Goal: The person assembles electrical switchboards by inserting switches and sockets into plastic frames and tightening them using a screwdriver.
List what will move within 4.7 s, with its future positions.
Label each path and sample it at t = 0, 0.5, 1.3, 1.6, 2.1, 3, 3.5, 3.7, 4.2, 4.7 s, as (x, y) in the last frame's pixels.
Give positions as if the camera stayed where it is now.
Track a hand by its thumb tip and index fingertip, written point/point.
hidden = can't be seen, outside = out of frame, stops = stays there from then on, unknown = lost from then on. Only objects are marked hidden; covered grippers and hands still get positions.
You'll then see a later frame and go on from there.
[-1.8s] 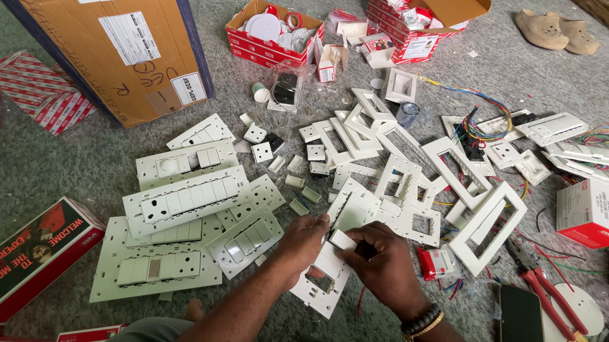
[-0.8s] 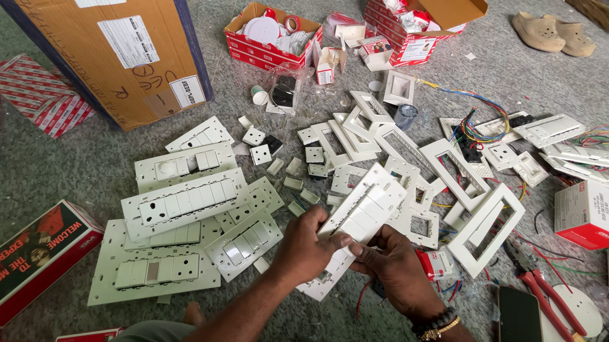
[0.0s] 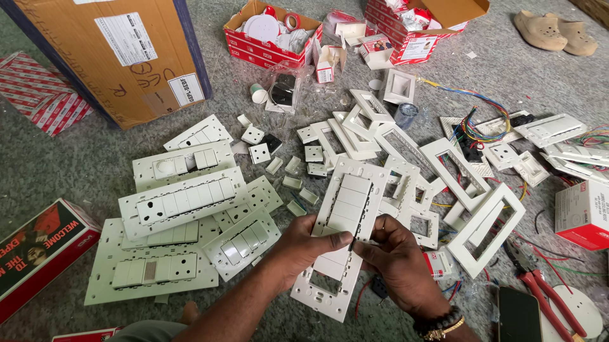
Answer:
long white switchboard plate: (341, 239) (342, 235) (350, 240) (355, 238) (345, 240) (318, 263) (313, 264) (317, 267) (311, 243) (316, 259)
white rocker switch module: (337, 247) (338, 247) (346, 248) (351, 249) (342, 248) hidden hidden hidden hidden hidden
left hand: (350, 236)/(344, 227) (353, 253)/(339, 219) (350, 251)/(344, 233) (356, 250)/(349, 231) (350, 243)/(342, 221) (334, 234)/(306, 252) (338, 237)/(307, 253) (326, 232)/(309, 251) (312, 226)/(305, 231) (307, 237)/(303, 243)
right hand: (359, 245)/(359, 233) (355, 248)/(357, 241) (359, 254)/(365, 249) (359, 251)/(369, 243) (360, 248)/(358, 240) (353, 240)/(351, 247) (361, 261)/(357, 253) (353, 240)/(359, 237) (390, 223)/(384, 203) (372, 295)/(384, 274)

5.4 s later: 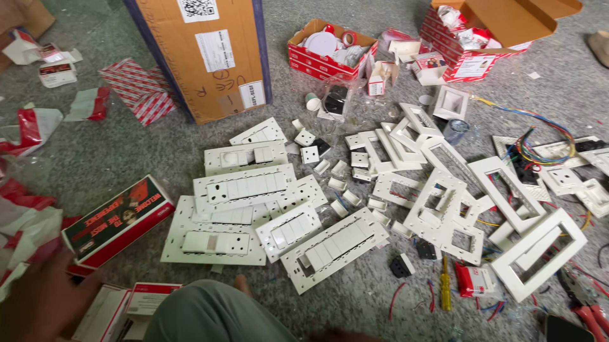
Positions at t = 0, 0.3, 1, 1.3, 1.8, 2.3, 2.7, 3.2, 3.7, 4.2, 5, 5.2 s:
small red and white switch carton: hidden hidden hidden hidden (251, 263) (205, 258) (138, 315) outside outside outside outside outside
left hand: (106, 273)/(88, 254) (89, 324)/(77, 296) (137, 308)/(131, 286) (163, 308)/(159, 287) (254, 280)/(254, 249) (227, 265)/(211, 236) outside/(152, 289) outside/(99, 284) outside outside/(49, 262) (45, 286)/(98, 257) (43, 285)/(96, 256)
right hand: outside/(338, 340) outside (407, 314)/(406, 298) (427, 325)/(428, 309) unknown

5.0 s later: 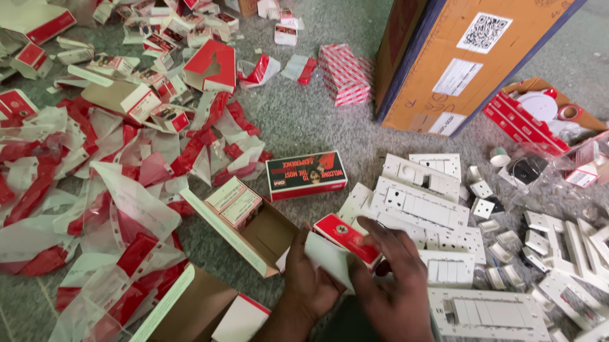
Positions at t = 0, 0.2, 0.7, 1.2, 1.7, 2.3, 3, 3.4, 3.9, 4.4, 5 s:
small red and white switch carton: (344, 244) (323, 271) (350, 258) (386, 229) (391, 195) (316, 196) (316, 196) (316, 196) (316, 196) (316, 196) hidden
bunch of plastic-wrapped switches: hidden hidden hidden (336, 271) (323, 278) (357, 275) outside (528, 325) hidden hidden hidden
black and white switch module: hidden hidden hidden hidden hidden hidden hidden hidden (536, 341) outside outside
left hand: (305, 221)/(341, 218) (307, 221)/(344, 218) (317, 235)/(350, 235) (306, 244)/(330, 243) (297, 259)/(313, 257) (334, 249)/(349, 246) (522, 324)/(512, 328) (520, 340)/(509, 297) outside/(530, 327) outside outside
right hand: (353, 259)/(364, 218) (330, 320)/(334, 236) (336, 307)/(353, 218) (404, 221)/(379, 223) (419, 211)/(416, 203) (460, 313)/(449, 297) (533, 332)/(512, 322) outside/(544, 319) outside outside outside

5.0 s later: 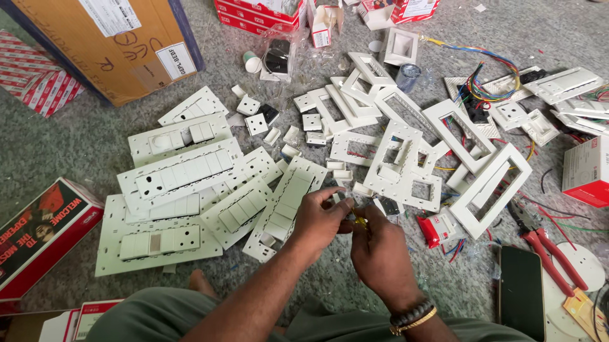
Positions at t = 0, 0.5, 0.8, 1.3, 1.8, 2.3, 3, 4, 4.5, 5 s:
yellow screwdriver: (361, 221) (404, 197) (382, 212) (373, 212) (376, 203) (381, 207) (382, 206) (366, 219) (349, 234) (363, 207)
black and white switch module: (339, 201) (357, 218) (352, 217) (349, 222) (349, 220) (354, 220) (343, 205) (326, 261) stops
black and white switch module: hidden hidden hidden hidden hidden hidden hidden (335, 220) (328, 222) (321, 213)
left hand: (348, 202)/(344, 190) (360, 225)/(355, 199) (353, 229)/(350, 204) (352, 235)/(350, 210) (358, 227)/(357, 206) (347, 212)/(356, 203) (331, 192)/(341, 198) (324, 214)/(318, 207) (325, 214)/(316, 206) (319, 198)/(329, 190)
right hand: (358, 226)/(353, 215) (402, 213)/(396, 203) (361, 225)/(366, 215) (360, 222)/(363, 227) (363, 225)/(362, 227) (370, 221)/(365, 226) (372, 221)/(369, 226) (359, 237)/(353, 227) (352, 255)/(350, 228) (360, 225)/(359, 204)

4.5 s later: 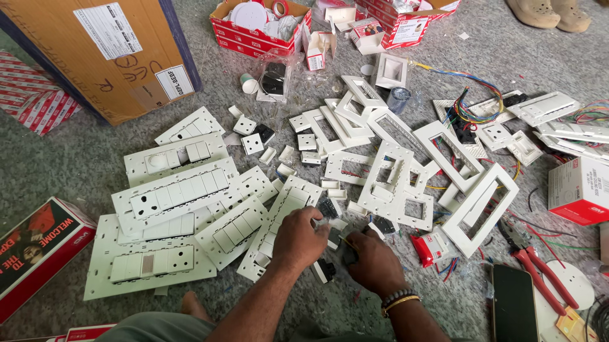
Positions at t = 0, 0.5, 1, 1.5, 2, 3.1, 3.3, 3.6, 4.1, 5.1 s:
yellow screwdriver: (349, 245) (367, 217) (357, 237) (365, 241) (369, 244) (380, 261) stops
black and white switch module: (329, 234) (326, 223) (337, 218) (344, 225) (351, 231) (363, 237) (356, 237) (359, 242) (358, 242) (366, 235)
left hand: (326, 226)/(317, 218) (321, 209)/(331, 201) (306, 190)/(326, 207) (329, 203)/(338, 208) (316, 197)/(337, 210) (354, 218)/(349, 232) (342, 218)/(349, 228) (361, 234)/(354, 233) (342, 245)/(353, 232) (357, 249)/(353, 229)
right hand: (353, 267)/(351, 239) (361, 237)/(360, 216) (344, 258)/(334, 239) (346, 239)/(338, 232) (361, 242)/(364, 230) (357, 239)/(360, 246) (364, 243)/(368, 249) (366, 242)/(379, 248) (370, 246)/(376, 251) (358, 243)/(350, 229)

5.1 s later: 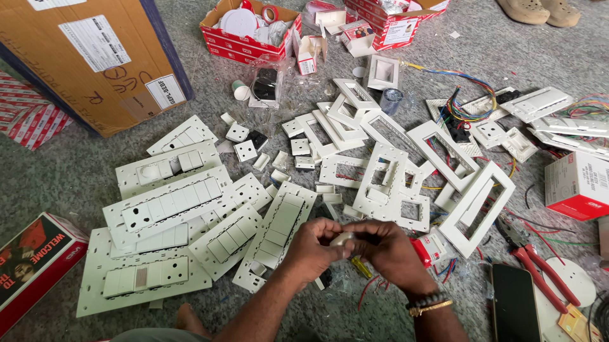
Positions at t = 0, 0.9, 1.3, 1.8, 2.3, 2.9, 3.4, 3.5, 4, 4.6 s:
yellow screwdriver: (362, 268) (362, 268) (362, 268) (362, 268) (362, 268) (362, 268) (362, 268) (362, 268) (333, 276) (329, 269)
black and white switch module: (343, 241) (357, 313) stops
black and white socket module: hidden (364, 237) (364, 243) (360, 250) (348, 246) stops
black and white socket module: (375, 225) (375, 225) (375, 225) (375, 225) (375, 225) (368, 227) (359, 235) (341, 240) (272, 204) hidden
white mounting plate with two openings: (381, 181) (381, 181) (381, 181) (381, 181) (381, 181) (375, 182) (368, 181) stops
left hand: (349, 251)/(345, 231) (295, 224)/(279, 212) (281, 253)/(260, 221) (276, 246)/(263, 215) (277, 245)/(262, 218) (285, 234)/(268, 218) (329, 245)/(325, 216) (341, 257)/(339, 224) (291, 204)/(278, 192) (294, 256)/(296, 240)
right hand: (349, 245)/(341, 231) (387, 248)/(388, 251) (364, 248)/(373, 233) (359, 254)/(368, 245) (377, 239)/(390, 240) (365, 235)/(381, 227) (362, 240)/(363, 229) (351, 247)/(351, 233) (349, 276)/(359, 271) (349, 267)/(355, 260)

